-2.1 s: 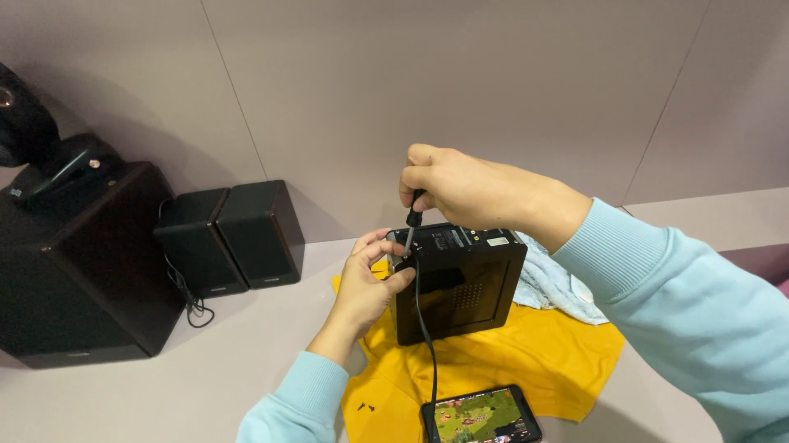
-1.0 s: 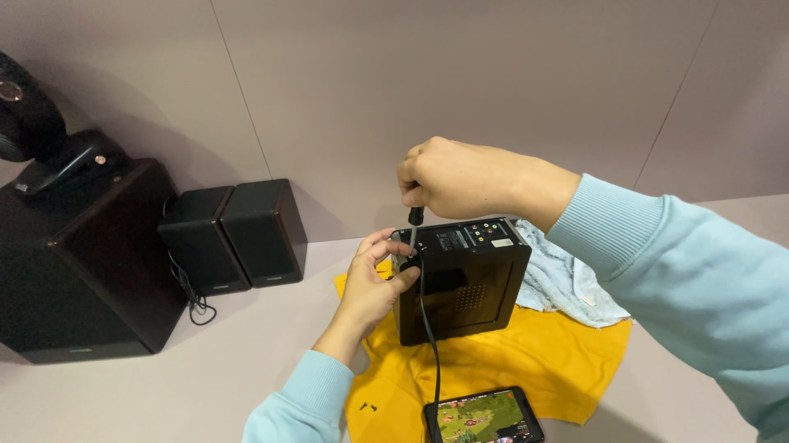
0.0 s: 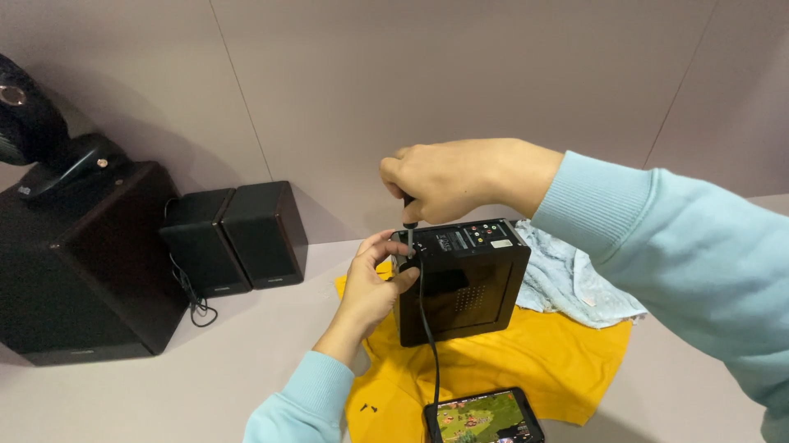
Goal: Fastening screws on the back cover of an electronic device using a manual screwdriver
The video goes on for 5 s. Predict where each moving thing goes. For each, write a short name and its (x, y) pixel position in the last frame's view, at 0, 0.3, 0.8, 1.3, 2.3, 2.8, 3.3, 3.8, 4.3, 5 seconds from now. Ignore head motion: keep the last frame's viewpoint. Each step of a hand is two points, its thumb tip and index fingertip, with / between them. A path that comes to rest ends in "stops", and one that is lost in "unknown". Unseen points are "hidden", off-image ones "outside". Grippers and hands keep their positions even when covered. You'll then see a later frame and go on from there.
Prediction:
black-handled screwdriver: (411, 215) (412, 216) (413, 213) (411, 218) (412, 217) (412, 216) (411, 216) (405, 200) (353, 246) (459, 182)
left hand: (416, 272)/(408, 253) (415, 271)/(406, 247) (416, 271)/(407, 244) (417, 270)/(405, 245) (416, 272)/(405, 248) (417, 272)/(406, 248) (417, 272)/(406, 247) (415, 273)/(400, 242) (385, 298)/(383, 281) (351, 380)/(359, 383)
right hand: (405, 216)/(402, 196) (394, 205)/(402, 192) (412, 193)/(397, 191) (400, 211)/(396, 196) (395, 198)/(424, 195) (389, 194)/(425, 191) (395, 200)/(423, 197) (394, 179)/(409, 170) (369, 231)/(376, 241) (496, 177)/(477, 189)

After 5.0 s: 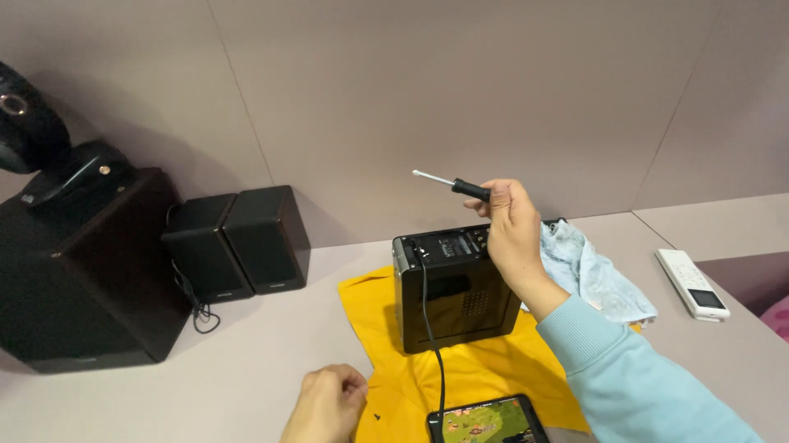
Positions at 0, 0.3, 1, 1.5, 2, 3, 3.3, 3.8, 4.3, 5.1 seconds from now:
black-handled screwdriver: (464, 187) (490, 178) (484, 179) (486, 180) (486, 181) (489, 182) (482, 187) (474, 189) (475, 187) (466, 184)
left hand: (356, 389)/(364, 392) (423, 236)/(418, 235) (458, 231)/(458, 225) (456, 227)/(457, 220) (461, 227)/(461, 220) (458, 237)/(460, 226) (460, 238)/(460, 226) (460, 238)/(460, 225) (458, 239)/(461, 225) (452, 238)/(460, 226)
right hand: (502, 181)/(482, 193) (528, 179)/(503, 183) (520, 180)/(498, 184) (521, 180)/(498, 185) (519, 181)/(497, 187) (494, 159)/(492, 164) (484, 163)/(483, 170) (472, 169)/(477, 173) (468, 170)/(476, 173) (464, 173)/(460, 173)

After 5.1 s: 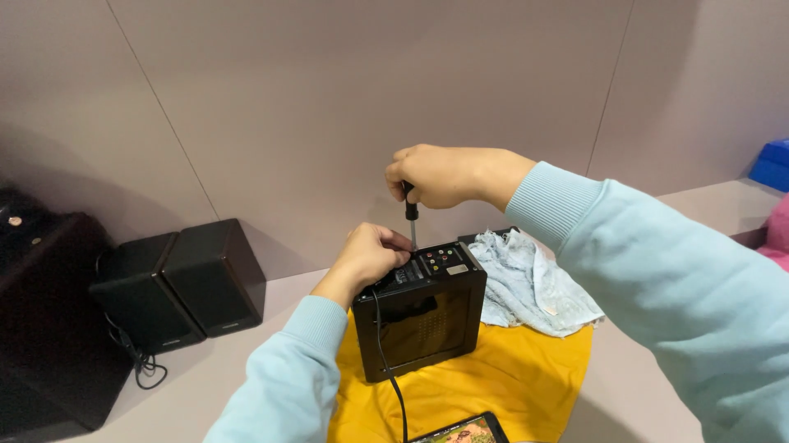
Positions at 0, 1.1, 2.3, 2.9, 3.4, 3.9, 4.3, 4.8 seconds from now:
black-handled screwdriver: (411, 207) (413, 210) (409, 210) (406, 210) (415, 210) (413, 210) (416, 213) (370, 192)
left hand: (406, 259)/(413, 246) (405, 256)/(412, 246) (403, 257)/(411, 244) (403, 256)/(410, 243) (404, 257)/(410, 243) (406, 260)/(409, 243) (407, 260)/(410, 244) (395, 242)/(389, 231)
right hand: (408, 196)/(405, 196) (401, 199)/(398, 195) (417, 200)/(393, 192) (411, 205)/(395, 196) (405, 197)/(411, 193) (397, 193)/(417, 194) (403, 189)/(425, 194) (380, 206)/(396, 214)

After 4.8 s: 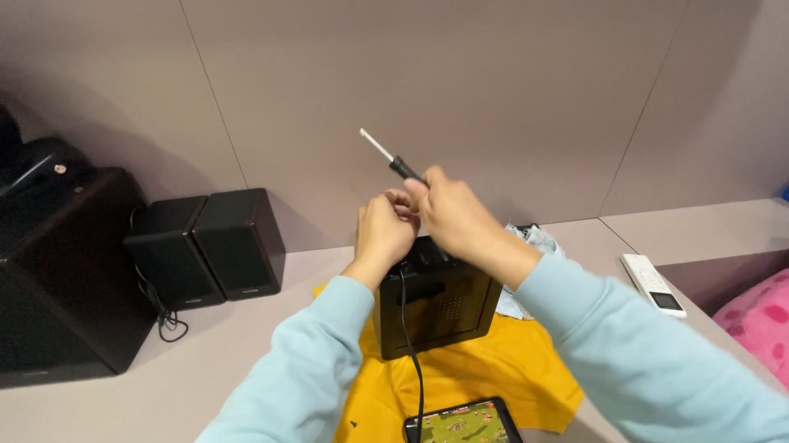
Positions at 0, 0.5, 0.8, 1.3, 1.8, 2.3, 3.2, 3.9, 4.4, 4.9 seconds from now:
black-handled screwdriver: (402, 169) (412, 190) (460, 182) stops
left hand: (419, 222)/(413, 211) (356, 413)/(356, 411) (358, 427)/(357, 427) (403, 244)/(413, 243) (451, 239)/(455, 244) (447, 249)/(451, 238) (446, 253)/(448, 243) (449, 257)/(451, 252) (446, 274)/(451, 247) (451, 275)/(456, 253)
right hand: (411, 183)/(424, 193) (420, 200)/(422, 215) (468, 193)/(466, 210) (470, 194)/(463, 214) (469, 196)/(464, 215) (470, 195)/(464, 216) (467, 195)/(463, 214) stops

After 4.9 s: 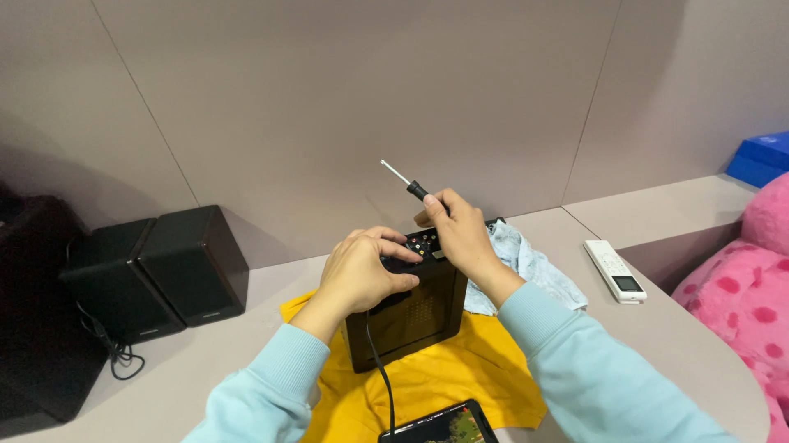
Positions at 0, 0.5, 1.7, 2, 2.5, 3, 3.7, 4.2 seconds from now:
black-handled screwdriver: (417, 191) (448, 191) (422, 219) stops
right hand: (426, 197)/(421, 213) (457, 177)/(448, 172) (425, 210)/(419, 207) (424, 210)/(418, 209) (422, 208)/(417, 208) (424, 214)/(416, 216) stops

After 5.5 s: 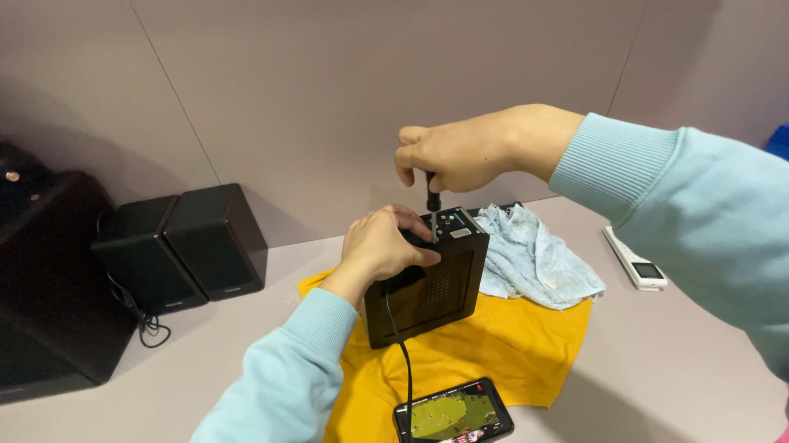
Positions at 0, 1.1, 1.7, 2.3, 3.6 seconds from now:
black-handled screwdriver: (433, 199) (441, 198) (439, 198) (436, 201) (435, 174)
left hand: (434, 261)/(430, 240) (434, 264)/(429, 244) (425, 265)/(430, 242) (424, 266)/(428, 241) (428, 265)/(413, 222)
right hand: (432, 186)/(415, 183) (418, 186)/(425, 175) (419, 182)/(423, 174) (421, 188)/(423, 184) (434, 159)/(440, 155)

